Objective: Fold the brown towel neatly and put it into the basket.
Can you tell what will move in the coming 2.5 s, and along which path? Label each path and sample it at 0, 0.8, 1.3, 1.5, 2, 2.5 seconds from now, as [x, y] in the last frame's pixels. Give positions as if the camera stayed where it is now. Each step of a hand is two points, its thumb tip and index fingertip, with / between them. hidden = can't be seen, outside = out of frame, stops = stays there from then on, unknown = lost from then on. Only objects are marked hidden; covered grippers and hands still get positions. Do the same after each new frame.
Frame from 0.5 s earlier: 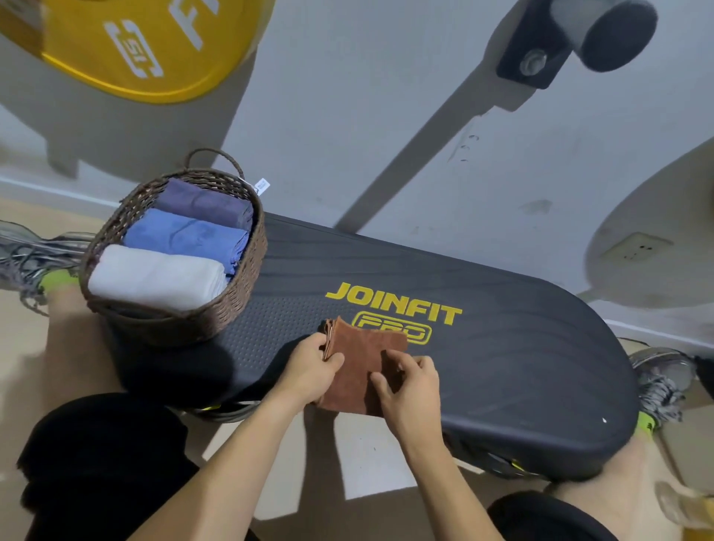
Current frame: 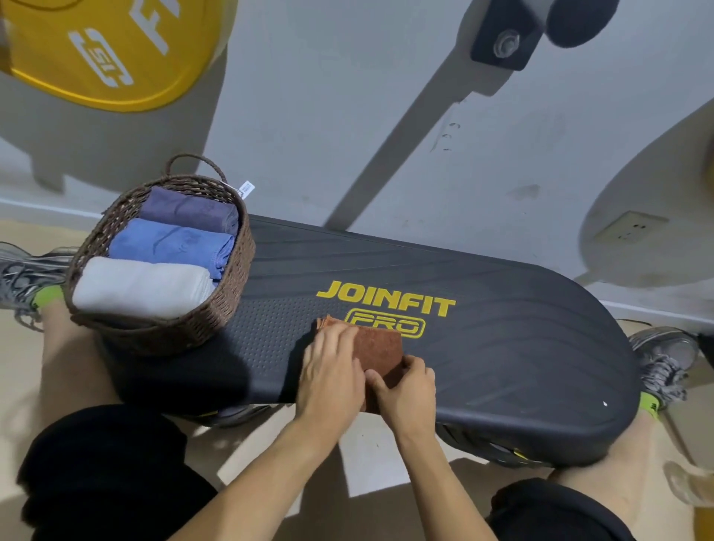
brown towel: [364, 363] [339, 352] [324, 365] [324, 365] [318, 345] [233, 245]
left hand: [356, 361]/[354, 327] [347, 355]/[349, 351] [322, 380]/[290, 389] [321, 384]/[306, 411] [309, 371]/[295, 357] [200, 220]/[209, 225]
right hand: [368, 370]/[402, 355] [339, 346]/[357, 333] [329, 356]/[340, 334] [328, 355]/[340, 336] [334, 367]/[353, 318] [264, 252]/[268, 251]

